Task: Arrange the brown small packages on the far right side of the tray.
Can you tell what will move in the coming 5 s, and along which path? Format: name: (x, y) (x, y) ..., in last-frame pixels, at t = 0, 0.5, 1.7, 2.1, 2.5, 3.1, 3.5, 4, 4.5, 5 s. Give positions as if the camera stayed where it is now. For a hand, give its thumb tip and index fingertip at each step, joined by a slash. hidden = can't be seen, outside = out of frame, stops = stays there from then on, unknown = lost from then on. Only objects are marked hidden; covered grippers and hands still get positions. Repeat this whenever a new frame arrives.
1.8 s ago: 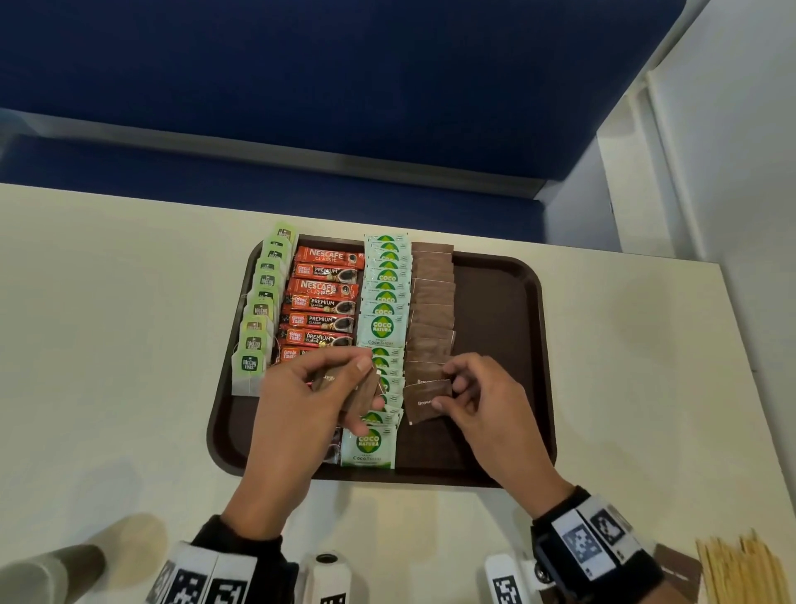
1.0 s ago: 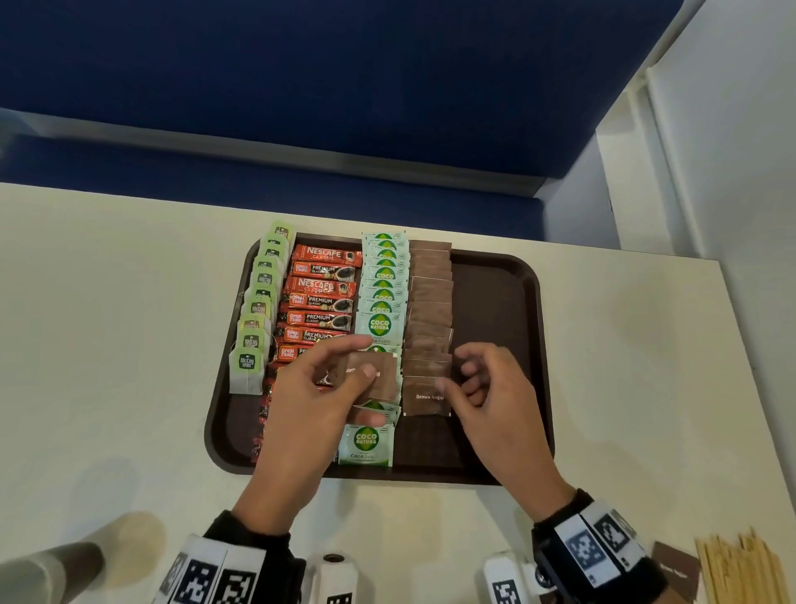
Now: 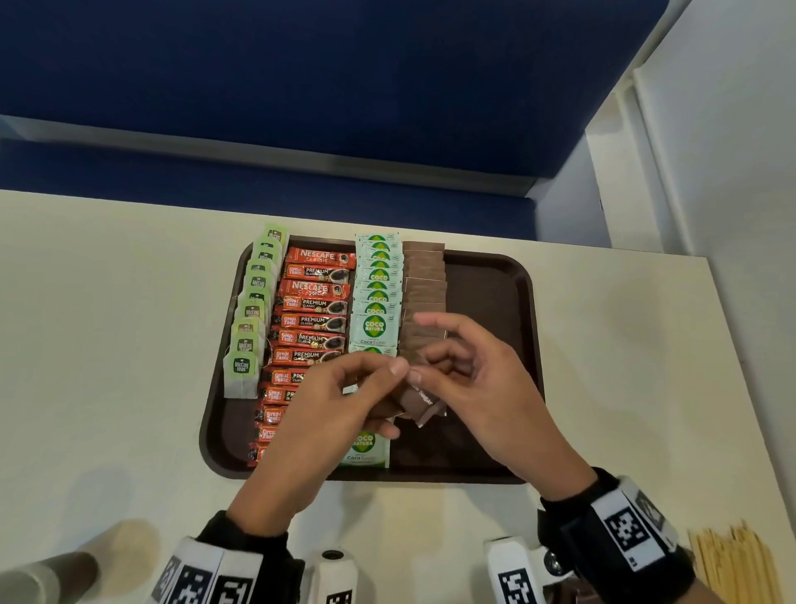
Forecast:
brown sugar packet: (422, 399) (428, 408) hidden (426, 422) hidden hidden hidden hidden hidden hidden
brown sugar packet: (383, 401) (361, 365) (397, 370) (420, 386) (430, 421) (419, 420) stops
brown sugar packet: (671, 562) (671, 562) (671, 562) (671, 562) (671, 562) (671, 562) (671, 562) (671, 562) (662, 563) (680, 591)
brown sugar packet: hidden hidden hidden hidden hidden hidden (522, 593) (522, 593) (515, 573) (516, 570)
left hand: (393, 366)/(408, 374) (351, 364)/(366, 341) (387, 374)/(380, 346) (396, 370)/(396, 363) (378, 395)/(379, 402) (376, 391)/(378, 394) (435, 424)/(442, 380) outside/(606, 560) outside/(570, 568) outside/(595, 600)
right hand: (413, 373)/(418, 321) (437, 404)/(434, 402) (396, 406)/(405, 394) (440, 389)/(439, 378) (448, 409)/(445, 408) (429, 413)/(429, 401) (489, 453)/(487, 423) outside/(693, 571) (675, 585)/(675, 531) (662, 590)/(669, 585)

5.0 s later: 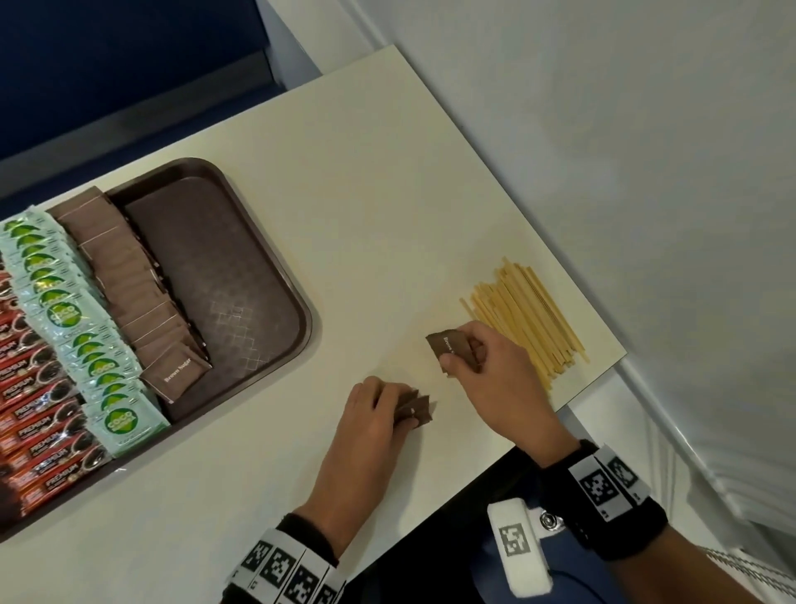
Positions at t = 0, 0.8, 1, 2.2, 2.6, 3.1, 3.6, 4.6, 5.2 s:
brown sugar packet: (453, 347) (248, 339) (176, 356) (152, 389) (120, 402) (61, 420) (61, 420) hidden hidden
brown sugar packet: (414, 408) (254, 359) (198, 379) (111, 428) (122, 407) (168, 368) (191, 320) (207, 383) (201, 384)
brown sugar packet: hidden (209, 410) (144, 438) (61, 482) (57, 475) (71, 480) (71, 457) (65, 481) (22, 370)
brown sugar packet: hidden hidden hidden hidden hidden (30, 422) (24, 412) (21, 438) outside
left hand: (412, 424)/(411, 398) (195, 355)/(220, 345) (137, 357)/(158, 362) (49, 425)/(47, 414) (44, 429)/(45, 394) (77, 409)/(36, 365) (69, 393)/(41, 372) (63, 417)/(30, 397) outside
right hand: (444, 356)/(446, 349) (270, 318)/(265, 316) (196, 326)/(188, 323) (170, 378)/(153, 372) (142, 369)/(129, 348) (91, 363)/(81, 355) (151, 328)/(130, 326) (174, 386)/(144, 371) (22, 363)/(31, 335)

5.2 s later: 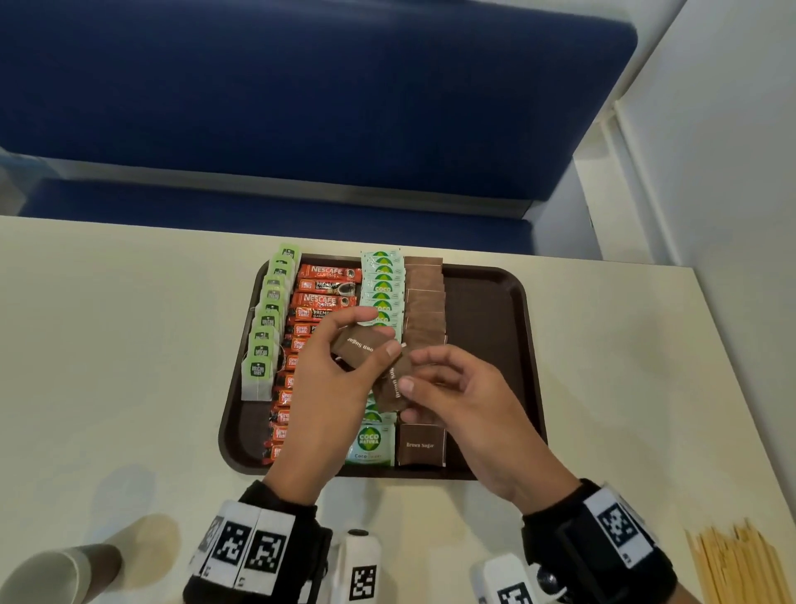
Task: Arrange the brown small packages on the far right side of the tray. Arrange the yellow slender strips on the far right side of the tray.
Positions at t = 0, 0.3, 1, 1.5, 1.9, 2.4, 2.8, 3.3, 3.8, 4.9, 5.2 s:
brown sugar packet: (393, 381) (430, 331) (436, 265) (424, 266) (423, 263) (427, 247) (427, 247) (427, 247) (427, 247) hidden hidden
brown sugar packet: (361, 346) (369, 362) (359, 310) (345, 302) (367, 298) (410, 282) (438, 271) (427, 277) (427, 279) hidden hidden
bunch of yellow stir sticks: (739, 568) (739, 568) (739, 568) (739, 568) (739, 568) (739, 568) (739, 568) (739, 568) (739, 568) (739, 568) outside
left hand: (390, 348)/(374, 315) (378, 323)/(385, 324) (367, 297)/(379, 279) (357, 293)/(357, 279) (372, 303)/(364, 263) (404, 283)/(399, 256) (399, 286)/(389, 269) (386, 295)/(381, 281) (377, 294)/(376, 282) outside/(736, 581) (779, 582)/(717, 537)
right hand: (406, 381)/(410, 360) (432, 345)/(436, 334) (452, 264)/(450, 263) (437, 262)/(439, 259) (438, 255)/(447, 237) (427, 282)/(426, 281) (454, 270)/(452, 269) (443, 278)/(444, 278) (444, 272)/(456, 267) outside outside

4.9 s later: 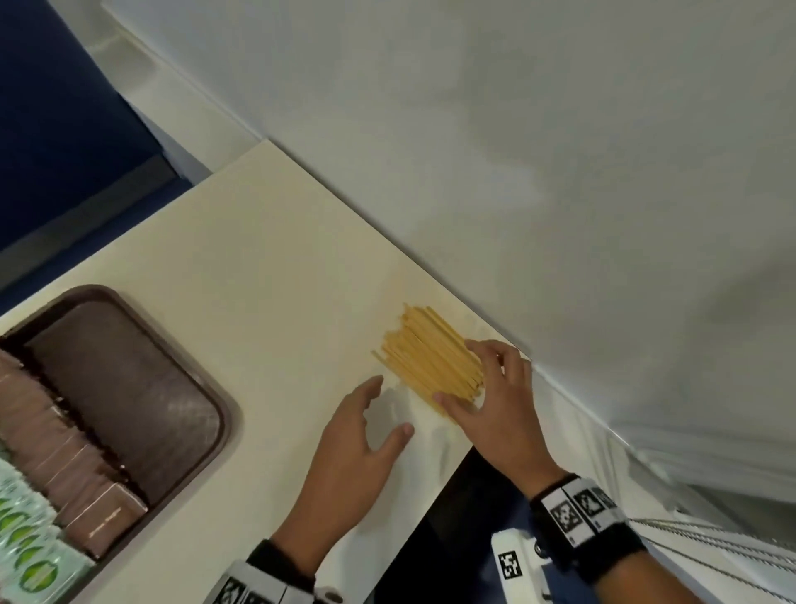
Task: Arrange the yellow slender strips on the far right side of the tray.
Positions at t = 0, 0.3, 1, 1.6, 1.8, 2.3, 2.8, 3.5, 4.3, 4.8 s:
bunch of yellow stir sticks: (432, 357) (431, 350) (412, 360) (397, 369) (398, 366) (359, 374) (176, 390) outside outside outside
left hand: (407, 420)/(380, 371) (389, 352)/(370, 346) (382, 348)/(374, 347) (375, 355)/(382, 357) (370, 357)/(386, 360) (359, 332)/(370, 344) (147, 344)/(183, 370) outside (49, 424)/(13, 481) (67, 441)/(27, 490)
right hand: (436, 397)/(465, 343) (414, 388)/(475, 312) (414, 387)/(421, 362) (419, 386)/(418, 373) (413, 391)/(416, 368) (342, 381)/(331, 366) (185, 430)/(187, 391) (150, 367)/(73, 412) outside outside

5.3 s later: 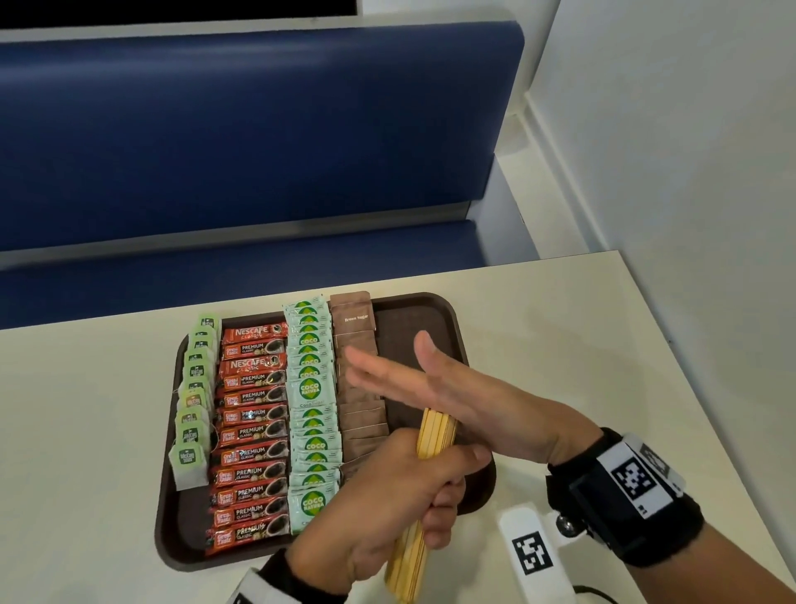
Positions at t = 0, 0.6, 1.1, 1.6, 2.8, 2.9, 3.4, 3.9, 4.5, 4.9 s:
bunch of yellow stir sticks: (420, 502) (403, 418) (424, 427) (449, 456) (447, 449) (439, 430) (423, 417) (435, 440) (416, 440) (421, 451)
left hand: (487, 458)/(454, 475) (401, 355)/(398, 385) (423, 370)/(433, 418) (476, 395)/(458, 436) (476, 381)/(453, 412) (459, 363)/(445, 396) (425, 359)/(427, 398) (454, 382)/(467, 406) (434, 378)/(445, 402) (448, 382)/(441, 416)
right hand: (420, 342)/(353, 353) (473, 405)/(430, 428) (487, 409)/(414, 417) (519, 354)/(463, 349) (479, 336)/(426, 353) (498, 337)/(449, 335) (499, 382)/(441, 374) (437, 430)/(418, 428) (407, 445)/(402, 444) (409, 454)/(395, 445)

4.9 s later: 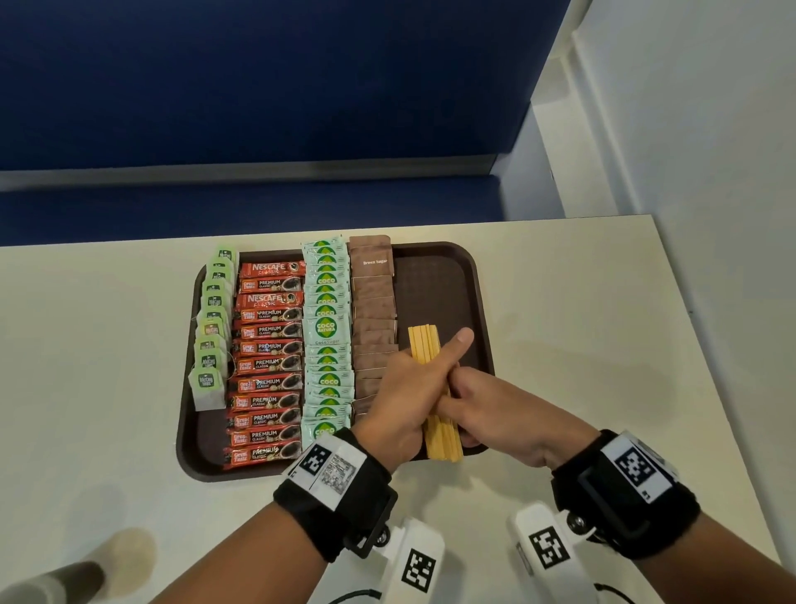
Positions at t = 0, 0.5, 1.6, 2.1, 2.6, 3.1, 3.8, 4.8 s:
left hand: (467, 329)/(455, 362) (411, 329)/(401, 318) (424, 373)/(430, 382) (422, 354)/(429, 345) (414, 353)/(428, 318) (423, 356)/(433, 312) (437, 367)/(453, 313) (426, 357)/(444, 311)
right hand: (422, 394)/(410, 383) (423, 385)/(427, 394) (420, 391)/(447, 400) (451, 383)/(468, 391) (458, 447)/(478, 407) (459, 433)/(476, 409) (443, 403)/(462, 318) (426, 435)/(455, 327)

